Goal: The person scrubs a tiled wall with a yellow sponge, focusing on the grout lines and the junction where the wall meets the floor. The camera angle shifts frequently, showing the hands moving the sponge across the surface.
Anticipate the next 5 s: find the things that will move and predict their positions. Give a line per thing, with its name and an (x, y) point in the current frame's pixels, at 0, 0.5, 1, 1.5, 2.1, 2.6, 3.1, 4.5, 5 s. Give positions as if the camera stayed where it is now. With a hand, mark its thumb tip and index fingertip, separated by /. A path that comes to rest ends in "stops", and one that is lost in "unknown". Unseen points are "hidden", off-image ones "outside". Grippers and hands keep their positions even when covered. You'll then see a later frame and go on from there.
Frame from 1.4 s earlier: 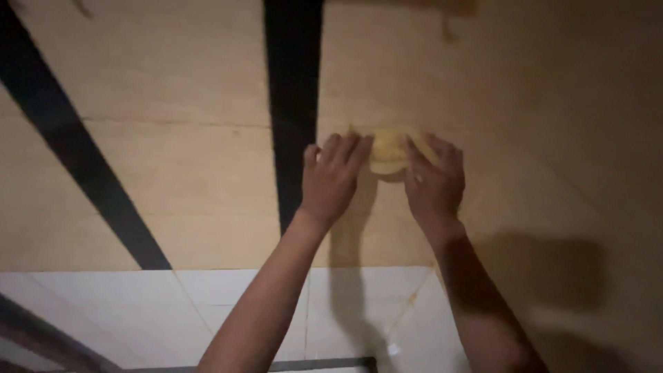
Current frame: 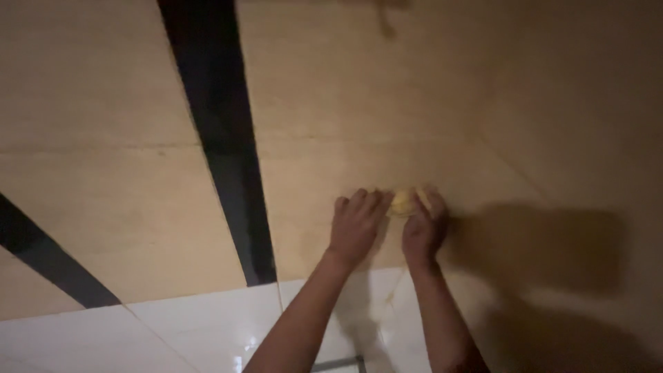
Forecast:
yellow sponge: (403, 203) (401, 205) (406, 272) (386, 282) (320, 293) (301, 270) (299, 213) (394, 84) (367, 198)
left hand: (379, 216)/(388, 193) (374, 218)/(386, 195) (385, 279)/(396, 258) (361, 293)/(374, 272) (291, 300)/(303, 281) (275, 277)/(285, 259) (268, 230)/(274, 202) (350, 84)/(362, 57) (331, 213)/(345, 191)
right hand: (417, 209)/(413, 193) (420, 217)/(413, 194) (419, 270)/(418, 257) (406, 295)/(401, 276) (342, 300)/(327, 282) (321, 273)/(308, 259) (326, 223)/(309, 203) (421, 98)/(414, 74) (378, 215)/(382, 189)

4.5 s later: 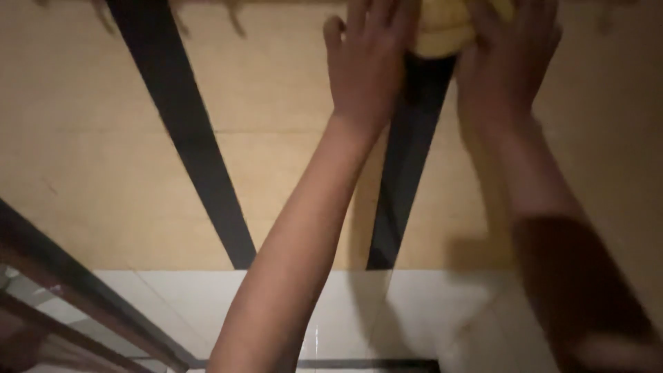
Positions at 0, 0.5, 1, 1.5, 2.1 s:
yellow sponge: (445, 23) (412, 160) (368, 269) (374, 201) (407, 210)
left hand: (392, 27)/outside (370, 174)/(385, 147) (338, 282)/(350, 259) (321, 219)/(333, 179) (359, 243)/(370, 199)
right hand: (480, 40)/(470, 9) (426, 184)/(432, 152) (386, 284)/(378, 270) (395, 229)/(394, 192) (431, 211)/(422, 190)

